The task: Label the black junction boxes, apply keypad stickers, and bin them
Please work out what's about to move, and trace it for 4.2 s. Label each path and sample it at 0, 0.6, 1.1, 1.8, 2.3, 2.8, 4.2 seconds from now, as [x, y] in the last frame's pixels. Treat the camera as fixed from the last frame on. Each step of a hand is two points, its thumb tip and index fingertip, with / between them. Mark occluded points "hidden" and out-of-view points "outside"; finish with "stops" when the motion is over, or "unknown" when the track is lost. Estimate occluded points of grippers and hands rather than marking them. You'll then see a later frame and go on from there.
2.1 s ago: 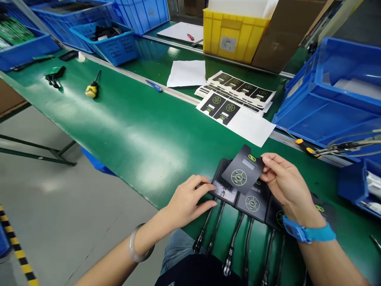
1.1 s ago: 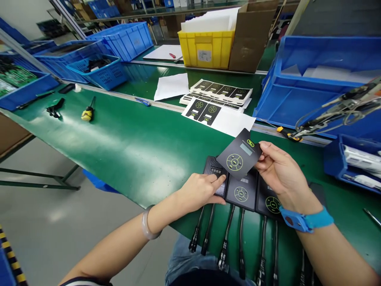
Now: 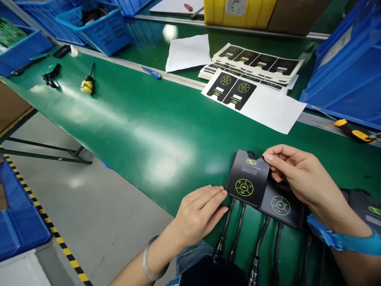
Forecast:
black keypad sticker: [247, 178] [252, 176] [257, 167] [249, 180] stops
left hand: [225, 207]/[228, 195] [225, 207]/[229, 198] [222, 204]/[231, 201] [223, 203]/[227, 197] [223, 202]/[231, 195] [221, 201]/[230, 194] [218, 199]/[231, 192]
right hand: [263, 155]/[263, 158] [269, 154]/[270, 158] [276, 150]/[278, 152] [265, 159]/[267, 162] [265, 159]/[267, 162] [262, 165]/[265, 162] [259, 161]/[261, 162]

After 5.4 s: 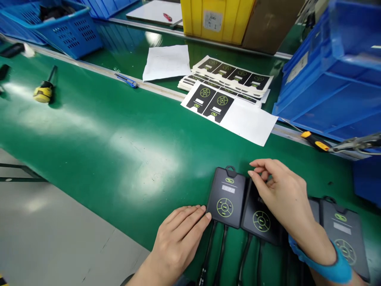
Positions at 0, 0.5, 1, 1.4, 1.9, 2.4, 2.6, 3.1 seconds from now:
white work glove: hidden outside outside hidden outside [260, 217] [242, 226] [246, 250]
left hand: [200, 223]/[213, 216] [210, 237]/[215, 222] [227, 247]/[234, 225] [222, 227]/[225, 200] [213, 223]/[210, 189] [215, 225]/[199, 191] [214, 226]/[198, 191] [214, 221]/[203, 189]
right hand: [253, 172]/[253, 168] [344, 201]/[330, 194] outside unknown

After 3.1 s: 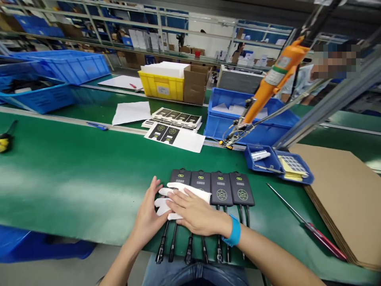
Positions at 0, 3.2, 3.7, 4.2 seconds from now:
white work glove: [180, 199] [323, 221] stops
right hand: [176, 220]/[168, 198] [246, 205]/[247, 188] [246, 219]/[255, 212] unknown

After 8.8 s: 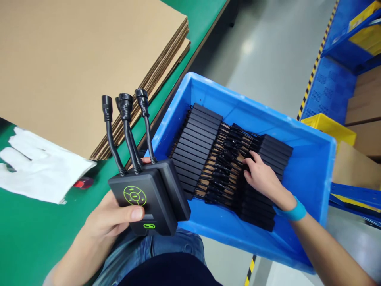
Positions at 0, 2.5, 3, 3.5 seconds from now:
brown cardboard sheet: [83, 64] [153, 11] hidden hidden
right hand: [247, 170]/[245, 163] [194, 209]/[204, 147] unknown

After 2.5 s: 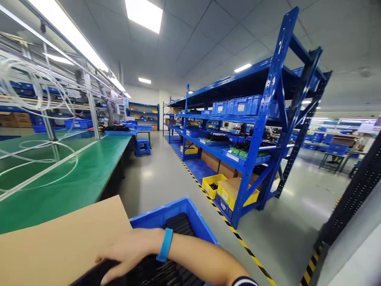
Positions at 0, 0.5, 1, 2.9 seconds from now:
brown cardboard sheet: [60, 245] [89, 223] [113, 204] outside

